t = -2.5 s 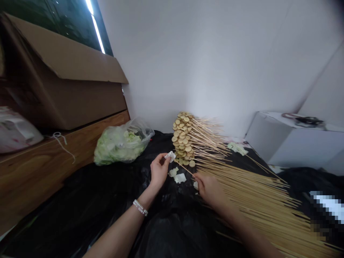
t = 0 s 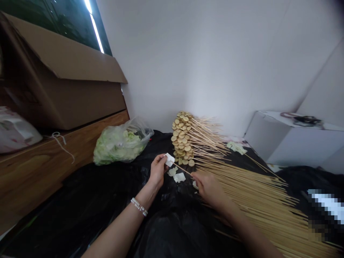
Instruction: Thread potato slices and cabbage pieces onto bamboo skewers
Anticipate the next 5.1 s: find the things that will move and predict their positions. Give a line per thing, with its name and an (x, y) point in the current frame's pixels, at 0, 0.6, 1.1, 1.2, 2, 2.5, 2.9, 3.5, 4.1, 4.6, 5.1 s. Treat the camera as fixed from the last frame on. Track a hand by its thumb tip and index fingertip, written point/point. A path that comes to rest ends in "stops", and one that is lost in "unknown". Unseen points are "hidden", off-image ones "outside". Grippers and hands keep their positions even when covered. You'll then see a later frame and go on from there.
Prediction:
left hand: (169, 157)/(167, 157) (171, 155)/(175, 159) (171, 156)/(170, 158) (170, 156)/(169, 157) (168, 158)/(168, 159) (168, 157)/(168, 155) (168, 158)/(168, 155) (169, 157)/(165, 156) (168, 155)/(166, 159) (171, 157)/(168, 157) (172, 159)/(170, 158)

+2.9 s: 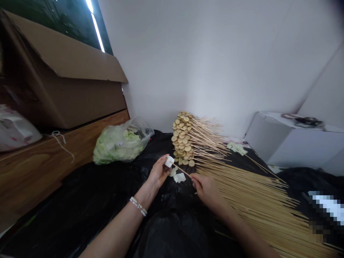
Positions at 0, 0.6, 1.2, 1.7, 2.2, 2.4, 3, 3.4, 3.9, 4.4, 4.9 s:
bamboo skewer: (185, 173) (185, 172) (186, 172) (187, 171) (188, 171) (188, 172) (187, 170) (188, 171) (194, 166) (194, 166) (188, 172)
large white cabbage piece: (170, 161) (170, 161) (170, 159) (172, 157) (173, 158) (175, 159) (174, 157) (180, 162) (186, 158) (187, 157) (179, 164)
square white cabbage piece: (180, 178) (180, 178) (180, 178) (180, 178) (180, 178) (180, 178) (180, 178) (180, 178) (181, 177) (171, 160) (163, 154)
left hand: (168, 158)/(168, 155) (169, 157)/(166, 156) (169, 155)/(166, 159) (171, 157)/(168, 157) (172, 159)/(171, 158) (173, 159)/(172, 158) (173, 157)/(171, 157) (180, 160)/(176, 159) (184, 180)/(182, 176) (173, 158)/(169, 157) (163, 155)/(159, 154)
right hand: (193, 179)/(190, 185) (193, 179)/(191, 186) (193, 179)/(190, 185) (193, 178)/(190, 184) (195, 178)/(191, 183) (196, 179)/(190, 182) (195, 178)/(191, 182) (195, 177)/(191, 182) (200, 175)/(193, 168) (199, 172)/(193, 170) (194, 177)/(188, 179)

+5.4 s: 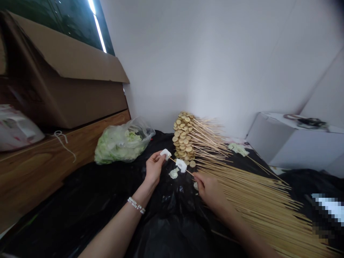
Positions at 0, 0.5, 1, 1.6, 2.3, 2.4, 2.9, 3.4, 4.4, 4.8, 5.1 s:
left hand: (167, 155)/(164, 152) (169, 156)/(168, 153) (163, 153)/(160, 150) (163, 155)/(160, 150) (161, 155)/(159, 152) (162, 154)/(159, 152) (163, 154)/(156, 150) (165, 155)/(158, 149) (168, 157)/(163, 153) stops
right hand: (196, 179)/(190, 180) (196, 178)/(190, 180) (197, 177)/(190, 177) (196, 178)/(188, 179) (197, 178)/(190, 177) (197, 178)/(189, 177) (197, 179)/(190, 179) (196, 179)/(190, 181) (197, 178)/(192, 181) (198, 178)/(193, 181) (199, 178)/(196, 184)

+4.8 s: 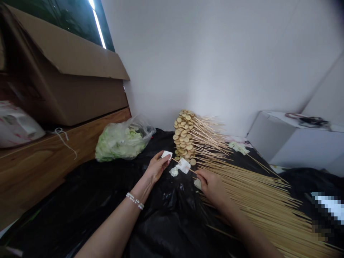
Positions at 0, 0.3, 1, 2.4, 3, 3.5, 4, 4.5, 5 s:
bamboo skewer: (192, 171) (193, 171) (192, 173) (192, 171) (200, 165) (198, 166) (194, 170) stops
large white cabbage piece: (184, 166) (184, 165) (184, 166) (185, 166) (193, 158) (191, 160) (187, 164) stops
square white cabbage piece: (167, 156) (168, 156) (169, 158) (176, 160) (185, 152) (183, 155) (179, 159) stops
small pale green cabbage piece: (174, 171) (174, 171) (174, 171) (174, 171) (174, 171) (175, 171) (167, 155) stops
left hand: (169, 156)/(165, 151) (170, 157)/(166, 152) (173, 158)/(167, 152) (179, 161)/(172, 152) (178, 161)/(175, 158) (176, 169)/(173, 168) (170, 156)/(165, 153) stops
right hand: (199, 175)/(194, 179) (199, 176)/(197, 182) (198, 176)/(196, 183) (197, 175)/(193, 179) (204, 170)/(200, 172) (202, 170)/(199, 172) (199, 173)/(196, 175) (199, 174)/(195, 177) (199, 174)/(196, 178)

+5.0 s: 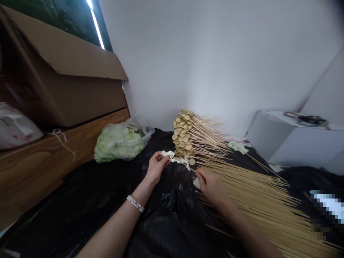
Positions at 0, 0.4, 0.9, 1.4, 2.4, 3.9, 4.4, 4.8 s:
left hand: (171, 156)/(166, 155) (171, 155)/(168, 155) (168, 154)/(162, 149) (169, 155)/(167, 155) (173, 159)/(172, 156) (177, 160)/(177, 158) (174, 161)/(174, 159) (180, 165)/(179, 162)
right hand: (198, 174)/(195, 178) (198, 174)/(194, 178) (196, 175)/(193, 180) (196, 175)/(193, 179) (197, 175)/(195, 180) (196, 174)/(192, 175) (194, 176)/(190, 180) (194, 175)/(188, 177)

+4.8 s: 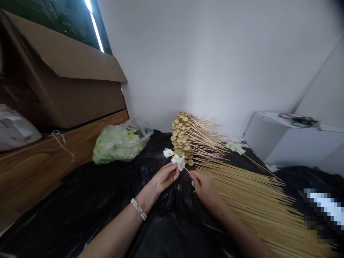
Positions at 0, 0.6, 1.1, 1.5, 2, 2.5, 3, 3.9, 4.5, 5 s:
bamboo skewer: (187, 170) (187, 170) (188, 168) (187, 170) (187, 170) (186, 170) (187, 169) (241, 152) (253, 149) (252, 155)
large white cabbage piece: (181, 163) (181, 163) (182, 160) (181, 162) (181, 165) (181, 164) (181, 164) (232, 142) (246, 141) (245, 146)
square white cabbage piece: (176, 159) (175, 158) (177, 158) (175, 160) (176, 160) (176, 159) (176, 160) (228, 136) (241, 139) (240, 144)
small pale green cabbage piece: (168, 153) (168, 151) (170, 150) (168, 153) (170, 155) (169, 156) (169, 157) (225, 131) (238, 137) (235, 142)
left hand: (178, 165)/(177, 162) (177, 162)/(175, 159) (170, 156)/(168, 153) (167, 153)/(164, 152) (170, 156)/(168, 156) (174, 158)/(174, 152) (174, 159)/(172, 153) (174, 159)/(174, 154) stops
right hand: (192, 175)/(186, 178) (191, 175)/(186, 176) (192, 173)/(188, 175) (190, 175)/(188, 178) (192, 175)/(187, 177) (192, 174)/(187, 175) (192, 175)/(187, 175) (242, 155)/(238, 153) (252, 149)/(249, 150) (250, 156)/(248, 156)

